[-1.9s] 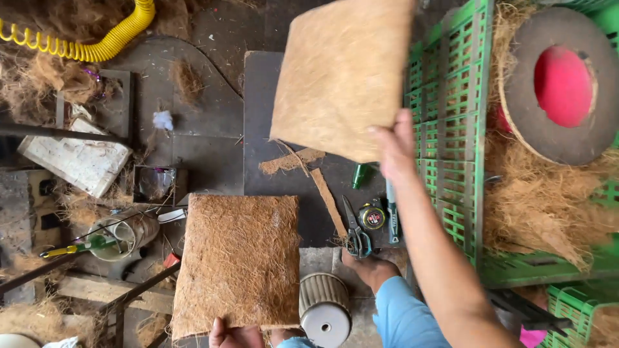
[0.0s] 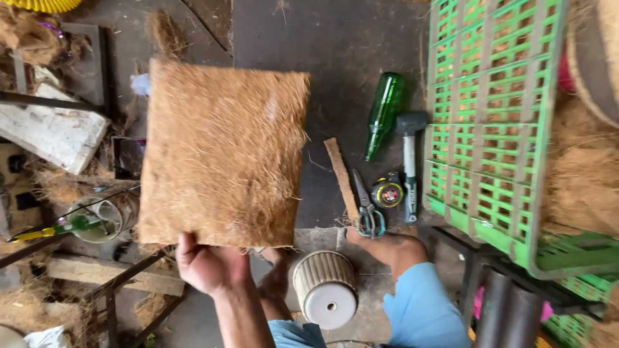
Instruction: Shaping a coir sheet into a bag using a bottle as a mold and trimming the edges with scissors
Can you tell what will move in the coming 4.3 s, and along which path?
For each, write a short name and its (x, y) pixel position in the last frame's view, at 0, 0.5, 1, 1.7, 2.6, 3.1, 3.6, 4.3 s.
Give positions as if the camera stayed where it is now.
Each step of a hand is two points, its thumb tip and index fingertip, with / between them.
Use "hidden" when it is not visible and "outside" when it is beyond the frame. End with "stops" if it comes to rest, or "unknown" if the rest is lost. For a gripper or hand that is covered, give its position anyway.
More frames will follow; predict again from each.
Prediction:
brown coir bag with white glue spots: (224, 157) (248, 278) outside outside outside outside outside outside
narrow coir strip: (341, 180) (341, 180) outside outside outside stops
right hand: (354, 237)/(368, 228) (418, 321)/(414, 295) outside outside/(455, 346) outside/(399, 337) outside outside/(369, 344) outside

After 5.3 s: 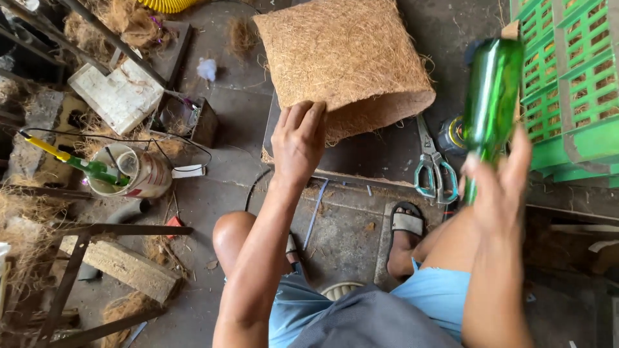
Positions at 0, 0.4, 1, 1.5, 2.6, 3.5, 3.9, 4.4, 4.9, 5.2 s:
brown coir bag with white glue spots: (343, 66) (369, 74) (366, 74) (362, 67) (357, 72) (365, 61) (375, 64) (374, 63) (368, 62) (307, 49)
green glass bottle: (491, 106) (366, 127) (350, 135) hidden (358, 129) hidden hidden hidden hidden (390, 147)
left hand: (326, 112)/(323, 101) (345, 116)/(346, 110) (327, 136)/(323, 129) (325, 135)/(324, 129) (331, 127)/(331, 122) (319, 128)/(317, 123) (325, 124)/(325, 118) (337, 122)/(338, 111) (373, 76)/(377, 51) (265, 60)/(256, 27)
right hand: (468, 161)/(504, 123) (358, 157)/(375, 126) (346, 148)/(343, 132) (337, 120)/(345, 108) (358, 155)/(366, 127) (336, 106)/(338, 103) (357, 122)/(354, 121) (361, 129)/(373, 115) (360, 136)/(370, 116) (427, 203)/(416, 158)

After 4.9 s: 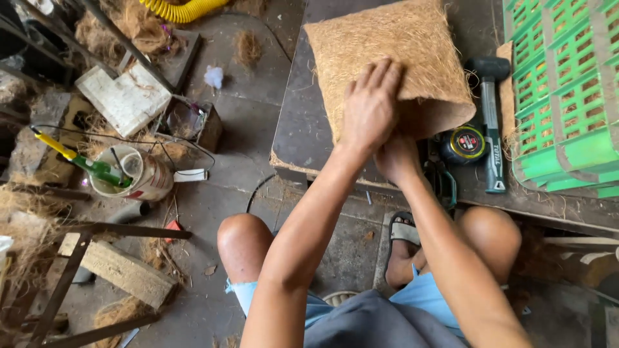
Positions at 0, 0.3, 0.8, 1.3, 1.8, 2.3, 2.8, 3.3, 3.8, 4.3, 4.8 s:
brown coir bag with white glue spots: (389, 68) (333, 52) (319, 86) (323, 87) (330, 28) (364, 55) (390, 63) (388, 70) (339, 84) (377, 93) (352, 91)
green glass bottle: hidden (412, 149) (446, 119) (448, 123) (482, 135) (400, 128) hidden hidden hidden hidden (361, 145)
left hand: (395, 81)/(399, 57) (293, 59)/(287, 27) (293, 134)/(270, 141) (297, 145)/(269, 133) (347, 69)/(374, 32) (366, 127)/(372, 117) (368, 120)/(376, 107) (332, 146)/(326, 121) (322, 158)/(308, 136) (338, 163)/(314, 137) (329, 160)/(304, 138)
right hand: (376, 140)/(386, 121) (445, 206)/(435, 162) (448, 166)/(446, 149) (446, 166)/(447, 151) (466, 194)/(481, 156) (412, 173)/(425, 149) (370, 127)/(372, 119) (349, 114)/(353, 117) (337, 112)/(345, 106) (338, 118)/(350, 101) (351, 148)/(368, 117)

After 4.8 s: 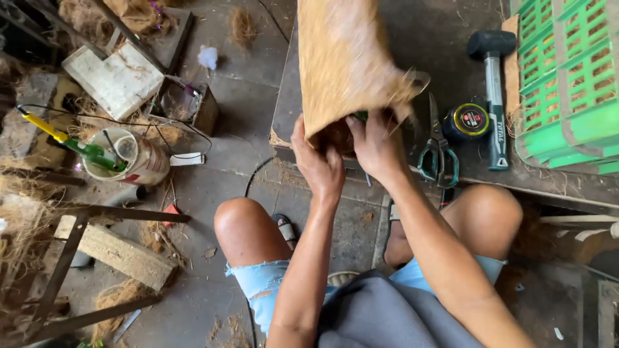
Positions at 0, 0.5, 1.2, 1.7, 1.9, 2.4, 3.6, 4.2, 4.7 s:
brown coir bag with white glue spots: (350, 60) (345, 41) (356, 39) (358, 44) (357, 38) (344, 55) (356, 25) (358, 35) (369, 38)
green glass bottle: (361, 116) (365, 78) (366, 102) (367, 117) (370, 119) (425, 109) hidden (400, 79) (418, 91)
left hand: (327, 133)/(301, 109) (346, 70)/(348, 50) (353, 86)/(358, 74) (357, 90)/(353, 73) (356, 85)/(351, 67) (344, 133)/(285, 108) (337, 87)/(344, 43) (319, 100)/(324, 50) (344, 74)/(346, 40)
right hand: (350, 119)/(367, 87) (366, 98)/(385, 60) (349, 115)/(353, 98) (370, 145)/(378, 111) (386, 151)/(395, 114) (444, 155)/(457, 125) (378, 49)/(384, 48) (388, 87)/(404, 83) (413, 114)/(437, 80)

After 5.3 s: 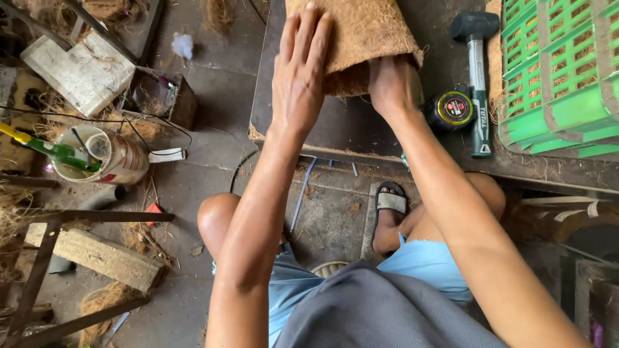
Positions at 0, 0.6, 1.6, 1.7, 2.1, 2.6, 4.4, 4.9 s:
brown coir bag with white glue spots: (353, 34) (332, 26) (326, 27) (323, 25) (328, 18) (314, 32) (295, 86) (280, 80)
green glass bottle: (380, 82) (370, 71) (411, 150) (442, 123) (484, 43) (413, 48) (446, 28) (440, 22)
left hand: (320, 55)/(325, 14) (294, 100)/(285, 56) (355, 73)/(322, 73) (352, 44)/(332, 64) (191, 81)/(249, 37) (231, 50)/(233, 36) (234, 144)/(220, 110) (280, 166)/(238, 162)
right hand: (370, 84)/(373, 68) (362, 88)/(376, 74) (429, 200)/(410, 184) (443, 180)/(429, 169) (484, 101)/(488, 81) (414, 101)/(426, 76) (468, 3)/outside unknown

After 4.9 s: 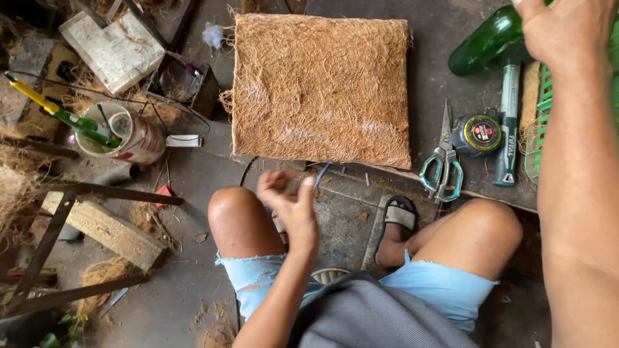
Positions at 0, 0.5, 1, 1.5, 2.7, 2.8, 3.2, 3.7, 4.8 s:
brown coir bag with white glue spots: (321, 92) (327, 92) (321, 87) (321, 88) (302, 96) (302, 91) (301, 94) (307, 89) (345, 91)
green glass bottle: (495, 56) (492, 49) (488, 42) stops
teal-handled scissors: (444, 155) (444, 155) (444, 155) (444, 155) (438, 181) (432, 186) (382, 167) (396, 147) (398, 150)
left hand: (306, 179)/(264, 167) (353, 159)/(333, 157) (354, 153)/(328, 154) (355, 151)/(328, 152) (311, 150)/(274, 142) (320, 152)/(274, 141) (328, 155)/(272, 135) (328, 157)/(282, 125) (319, 138)/(292, 110)

